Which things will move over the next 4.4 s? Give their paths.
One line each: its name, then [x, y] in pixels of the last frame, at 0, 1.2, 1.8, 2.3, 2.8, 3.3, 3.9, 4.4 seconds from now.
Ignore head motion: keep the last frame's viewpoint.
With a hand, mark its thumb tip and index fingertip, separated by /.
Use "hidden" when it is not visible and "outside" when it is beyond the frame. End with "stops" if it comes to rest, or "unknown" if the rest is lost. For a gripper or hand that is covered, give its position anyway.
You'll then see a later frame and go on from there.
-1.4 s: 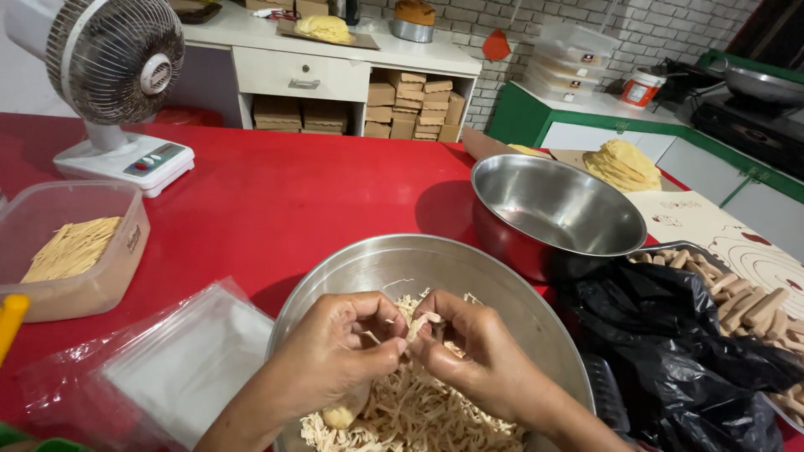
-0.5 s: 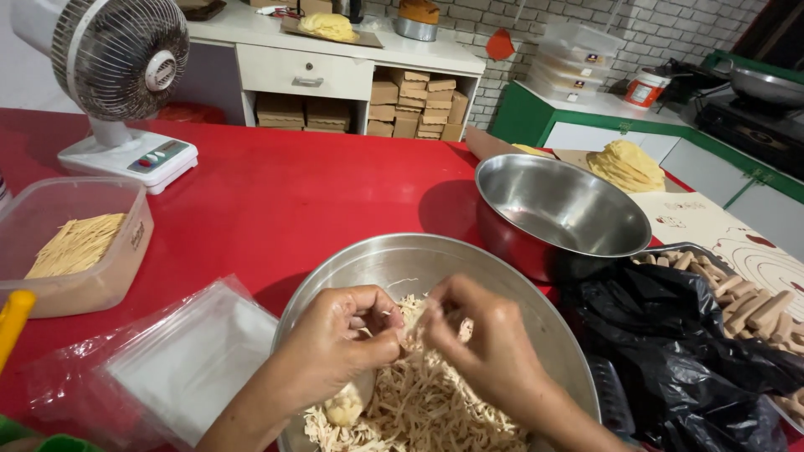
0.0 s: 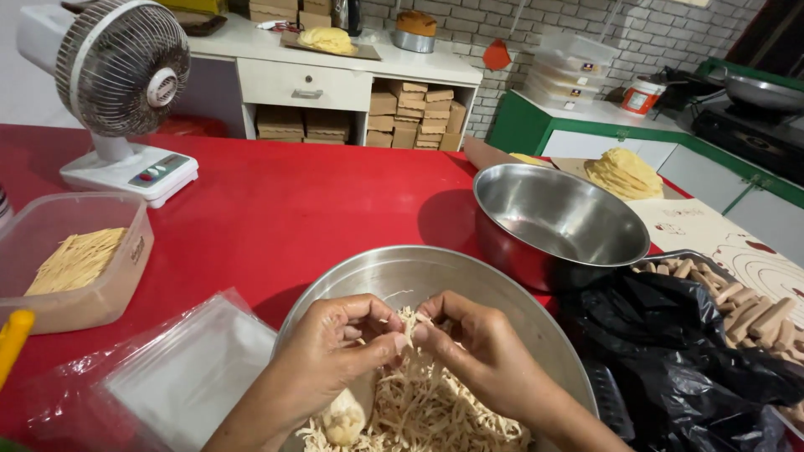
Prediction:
large cooked chicken breast piece: [344, 414] [344, 414] [344, 414] [344, 414] [370, 390] [359, 388] [379, 388] [414, 392]
small strip of cooked chicken: [410, 325] [403, 329] [387, 316] hidden hidden hidden hidden hidden
left hand: [408, 339]/[403, 339] [406, 333]/[400, 333] [384, 323]/[383, 324] [345, 287]/[350, 292] [369, 421]/[367, 356] [379, 379]/[353, 313] [398, 317]/[400, 327] [439, 318]/[427, 269]
right hand: [417, 329]/[420, 336] [447, 300]/[453, 311] [469, 297]/[473, 292] [466, 316]/[471, 303] [439, 429]/[406, 373] [434, 373]/[442, 346] [451, 343]/[430, 325] [421, 353]/[428, 361]

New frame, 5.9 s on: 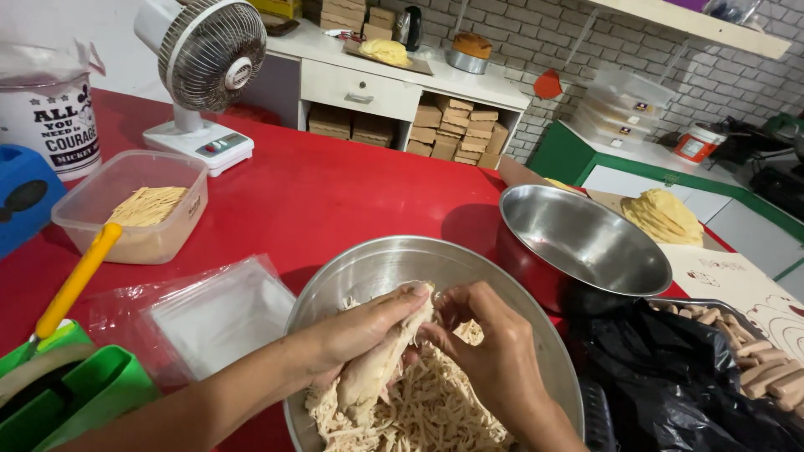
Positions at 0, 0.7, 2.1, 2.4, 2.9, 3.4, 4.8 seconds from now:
left hand: [427, 288]/[433, 308] [421, 282]/[407, 293] [427, 293]/[415, 322] [419, 295]/[396, 322] [434, 323]/[412, 278] [429, 330]/[427, 325] [429, 283]/[418, 307]
right hand: [420, 330]/[443, 308] [433, 338]/[440, 336] [423, 342]/[427, 338] [424, 347]/[427, 350] [453, 323]/[460, 311] [440, 327]/[465, 298] [402, 351]/[418, 347]

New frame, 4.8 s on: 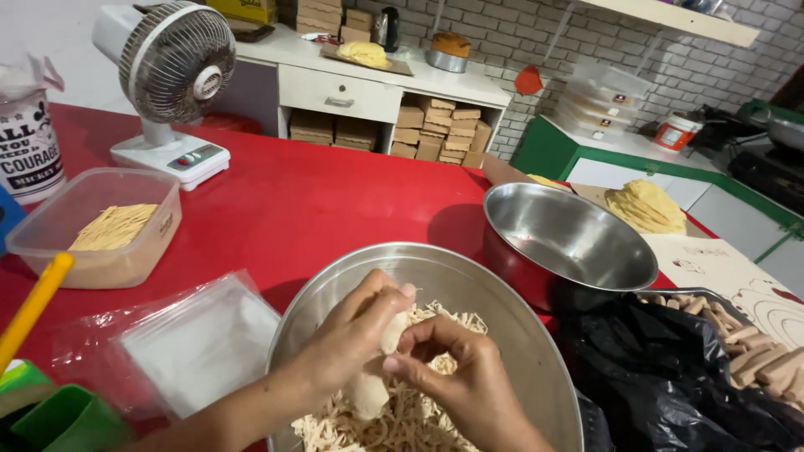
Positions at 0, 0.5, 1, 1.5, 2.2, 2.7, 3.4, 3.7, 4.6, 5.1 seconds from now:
large cooked chicken breast piece: [376, 367] [371, 393] [341, 373] [351, 361] [350, 368] [349, 370] [348, 376] [366, 380] [357, 393] [356, 372]
left hand: [410, 291]/[400, 316] [428, 298]/[398, 333] [400, 290]/[392, 293] [419, 313]/[416, 307] [414, 318]/[407, 313] [417, 316]/[407, 323] [411, 300]/[395, 323] [408, 282]/[390, 304] [417, 310]/[405, 323] [422, 314]/[410, 312]
right hand: [385, 363]/[402, 357] [387, 374]/[406, 378] [414, 328]/[423, 328] [425, 317]/[418, 325] [423, 318]/[423, 317] [458, 292]/[449, 295] [452, 299]/[438, 305] [377, 370]/[395, 363] [434, 337]/[432, 347] [436, 318]/[442, 305]

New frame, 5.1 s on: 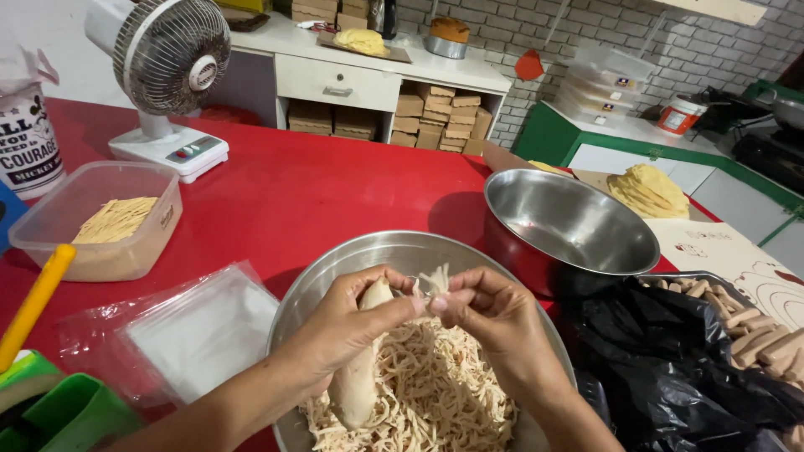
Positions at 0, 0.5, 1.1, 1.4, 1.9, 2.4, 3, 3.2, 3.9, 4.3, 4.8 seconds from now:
large cooked chicken breast piece: [361, 358] [361, 359] [361, 356] [364, 355] [364, 371] [363, 369] [382, 386] [383, 382] [360, 348] [364, 357] [362, 359]
left hand: [425, 300]/[412, 299] [412, 311]/[405, 307] [418, 311]/[413, 306] [425, 310]/[416, 306] [425, 329]/[416, 324] [405, 260]/[397, 300] [443, 287]/[414, 307] [442, 294]/[406, 310] [423, 296]/[408, 295] [424, 306]/[417, 308] [422, 305]/[411, 311]
right hand: [438, 304]/[444, 291] [434, 311]/[438, 302] [450, 293]/[464, 276] [436, 306]/[466, 269] [472, 294]/[473, 278] [421, 326]/[420, 311] [401, 352]/[412, 353] [406, 350]/[413, 356] [426, 308]/[433, 294] [435, 298]/[438, 308] [429, 303]/[432, 308]

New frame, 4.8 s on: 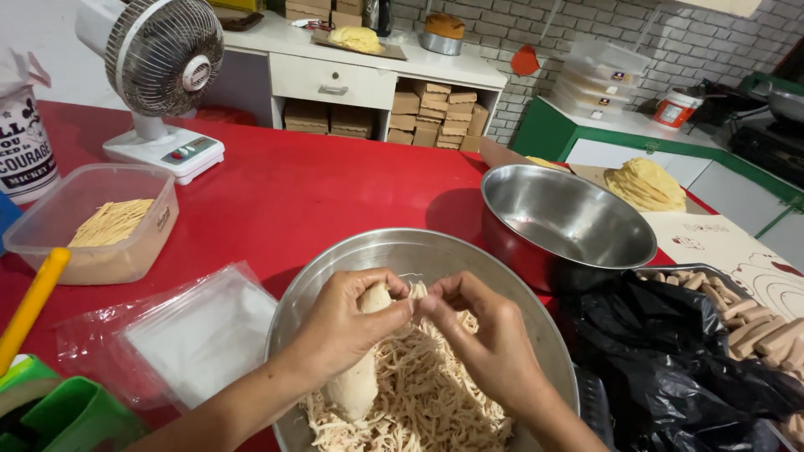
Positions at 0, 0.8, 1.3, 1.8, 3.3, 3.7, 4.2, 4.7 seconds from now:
large cooked chicken breast piece: [359, 359] [363, 363] [359, 364] [359, 363] [355, 360] [368, 365] [384, 372] [409, 343]
left hand: [418, 304]/[408, 310] [424, 311]/[413, 315] [426, 307]/[413, 315] [420, 310]/[410, 315] [404, 266]/[383, 300] [406, 267]/[403, 287] [418, 277]/[411, 312] [409, 328]/[423, 294]
right hand: [425, 302]/[429, 306] [426, 313]/[443, 297] [439, 298]/[443, 288] [470, 290]/[453, 282] [441, 298]/[434, 288] [393, 342]/[405, 336] [407, 344]/[418, 344] [436, 311]/[452, 310]

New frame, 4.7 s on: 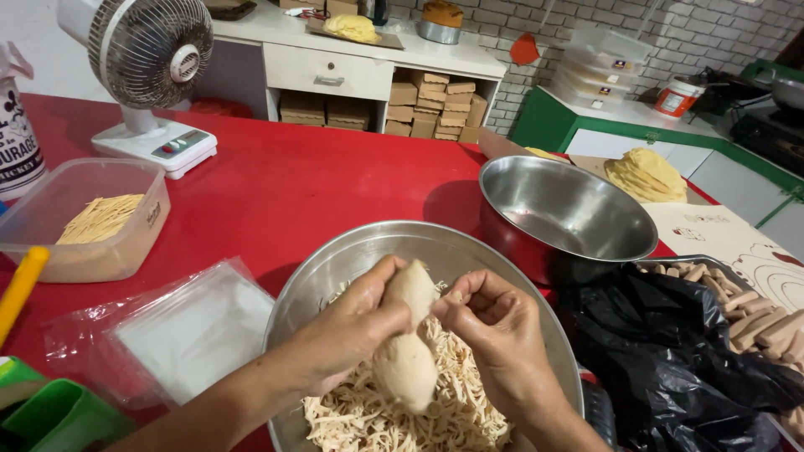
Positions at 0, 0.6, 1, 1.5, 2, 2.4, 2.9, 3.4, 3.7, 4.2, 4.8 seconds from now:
large cooked chicken breast piece: [407, 339] [358, 343] [359, 344] [356, 351] [358, 353] [356, 347] [357, 356] [357, 353] [360, 348] [401, 349] [410, 339]
left hand: [407, 324]/[421, 289] [422, 298]/[419, 291] [423, 299]/[414, 302] [426, 306]/[416, 309] [415, 317]/[409, 315] [425, 307]/[413, 302] [426, 319]/[415, 314] [424, 317]/[411, 312] [401, 257]/[392, 292] [411, 287]/[418, 298] [426, 340]/[441, 293]
right hand: [435, 306]/[451, 306] [429, 304]/[460, 280] [435, 301]/[468, 283] [433, 306]/[463, 286] [448, 290]/[470, 282] [435, 305]/[461, 279] [431, 310]/[454, 286] [427, 302]/[429, 301] [427, 303]/[426, 298] [401, 339]/[413, 331] [431, 308]/[452, 343]

